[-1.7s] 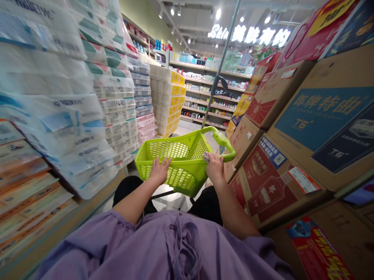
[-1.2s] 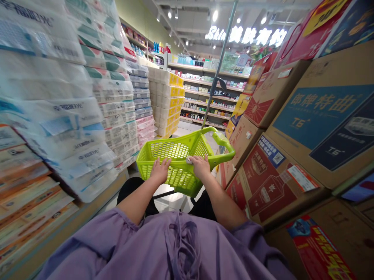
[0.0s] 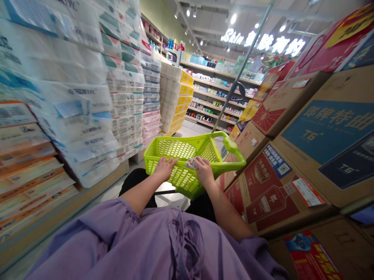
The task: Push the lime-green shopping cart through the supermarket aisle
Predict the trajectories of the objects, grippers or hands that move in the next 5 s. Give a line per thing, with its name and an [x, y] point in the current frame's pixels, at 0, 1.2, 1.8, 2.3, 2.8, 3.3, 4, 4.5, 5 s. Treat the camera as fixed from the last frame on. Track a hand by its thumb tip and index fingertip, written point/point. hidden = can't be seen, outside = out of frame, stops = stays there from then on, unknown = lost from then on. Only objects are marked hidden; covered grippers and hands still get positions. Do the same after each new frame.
crumpled grayish-white wipe: [191, 163] hidden [198, 162] [201, 163] [204, 163] [201, 165] [194, 163] [194, 164] [196, 167]
left hand: [168, 169]/[177, 159] [182, 173]/[188, 161] [182, 173]/[187, 160] [186, 174]/[187, 161] [187, 174]/[188, 161] [186, 176]/[189, 162] [185, 174]/[190, 161] [182, 175]/[184, 160] [182, 175]/[185, 161]

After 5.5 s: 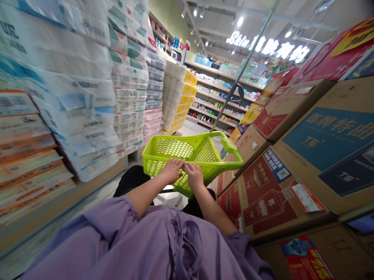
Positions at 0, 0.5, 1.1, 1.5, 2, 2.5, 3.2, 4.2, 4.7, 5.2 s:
crumpled grayish-white wipe: [185, 164] [197, 164] [210, 164] [195, 164] [191, 163] [183, 170] [179, 168] [182, 168] [177, 166] [176, 168]
left hand: [182, 174]/[185, 160] [182, 174]/[185, 160] [182, 173]/[185, 160] [180, 173]/[184, 161] [167, 169]/[173, 158] [165, 169]/[171, 158] [167, 170]/[173, 158] stops
right hand: [189, 171]/[185, 166] [200, 168]/[197, 160] [213, 167]/[210, 161] [200, 166]/[196, 161] [195, 169]/[191, 159] [187, 176]/[180, 170] [183, 174]/[179, 168] [188, 174]/[182, 168] [180, 171]/[176, 167] [179, 170]/[176, 167]

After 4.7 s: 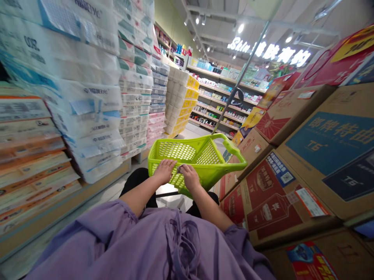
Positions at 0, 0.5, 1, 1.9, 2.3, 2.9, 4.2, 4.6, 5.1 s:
crumpled grayish-white wipe: [180, 169] [179, 171] [175, 173] [171, 170] [172, 168] [177, 176] [175, 166] [172, 168] [168, 166]
left hand: [171, 174]/[176, 163] [171, 174]/[176, 162] [167, 172]/[174, 162] [164, 174]/[170, 162] [166, 174]/[171, 162] [169, 172]/[171, 162] [163, 170]/[172, 161] [164, 171]/[172, 161] [154, 171]/[161, 160]
right hand: [183, 173]/[180, 170] [182, 173]/[179, 170] [178, 177]/[175, 175] [173, 177]/[170, 175] [175, 175]/[171, 171] [176, 177]/[174, 176] [177, 171]/[174, 168] [173, 174]/[171, 172] [170, 172]/[167, 170]

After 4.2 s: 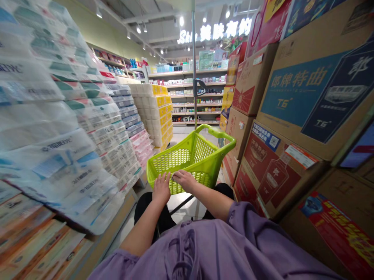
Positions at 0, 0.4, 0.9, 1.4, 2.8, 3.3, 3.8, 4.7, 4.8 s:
lime-green shopping cart: [189, 162] [190, 162] [189, 162] [190, 162] [188, 160] [188, 161] [185, 166] [181, 164] [179, 165]
crumpled grayish-white wipe: [175, 177] [172, 181] [168, 181] [171, 186] [179, 172] [205, 157] [188, 171] [205, 164] [205, 166]
left hand: [165, 187]/[170, 174] [166, 187]/[170, 174] [157, 192]/[159, 178] [161, 193]/[161, 179] [161, 190]/[161, 177] [160, 191]/[161, 176] [173, 181]/[176, 169] [191, 177]/[192, 162] [191, 178]/[194, 162]
right hand: [178, 182]/[174, 180] [176, 186]/[174, 185] [172, 186]/[169, 185] [171, 188]/[170, 189] [180, 176]/[176, 171] [206, 158]/[205, 157] [189, 170]/[187, 168] [209, 164]/[206, 161] [211, 166]/[205, 163]

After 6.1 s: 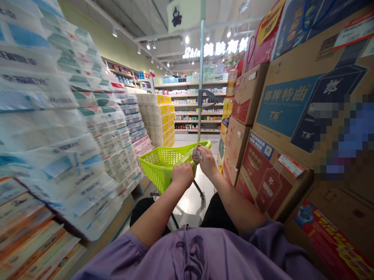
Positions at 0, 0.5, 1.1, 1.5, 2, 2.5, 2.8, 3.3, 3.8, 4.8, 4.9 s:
lime-green shopping cart: [172, 166] [174, 169] [175, 167] [177, 170] [182, 171] [186, 173] [189, 171] [186, 171] stops
crumpled grayish-white wipe: [197, 156] [190, 163] [185, 155] [184, 160] [175, 164] [178, 168] [182, 170] [178, 167] [180, 164] hidden hidden
left hand: [192, 167]/[188, 168] [190, 171]/[187, 172] [174, 169]/[174, 172] [167, 173]/[166, 177] [174, 170]/[173, 158] [177, 172]/[175, 171] [175, 171]/[176, 167] [173, 167]/[175, 159] [179, 167]/[177, 166] [178, 171]/[178, 170] [177, 168]/[175, 169]
right hand: [200, 159]/[194, 151] [190, 165]/[187, 164] [187, 157]/[185, 156] [186, 160]/[185, 160] [174, 169]/[172, 162] [178, 167]/[178, 166] [187, 160]/[190, 166] [183, 164]/[184, 166] [183, 161]/[185, 165] [183, 165]/[181, 162] [183, 165]/[181, 162]

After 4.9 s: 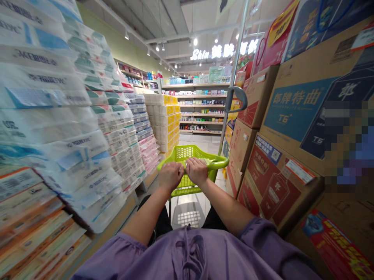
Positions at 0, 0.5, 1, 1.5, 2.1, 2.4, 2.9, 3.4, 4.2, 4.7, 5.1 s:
crumpled grayish-white wipe: hidden hidden hidden hidden hidden hidden hidden hidden hidden [179, 157] [191, 160]
left hand: [182, 167]/[180, 168] [180, 166]/[178, 169] [179, 167]/[177, 169] [181, 168]/[178, 169] [170, 162]/[168, 168] [170, 168]/[169, 168] [179, 168]/[178, 168] [179, 170]/[178, 170] [178, 166]/[176, 168] [179, 158]/[181, 151] [186, 162]/[182, 154]
right hand: [187, 164]/[185, 161] [188, 164]/[186, 161] [187, 164]/[185, 161] [186, 170]/[185, 163] [183, 170]/[182, 163] [184, 170]/[182, 163] [185, 170]/[183, 163] [185, 171]/[183, 164] [185, 171]/[183, 164] [181, 167]/[177, 157] [192, 163]/[193, 162]

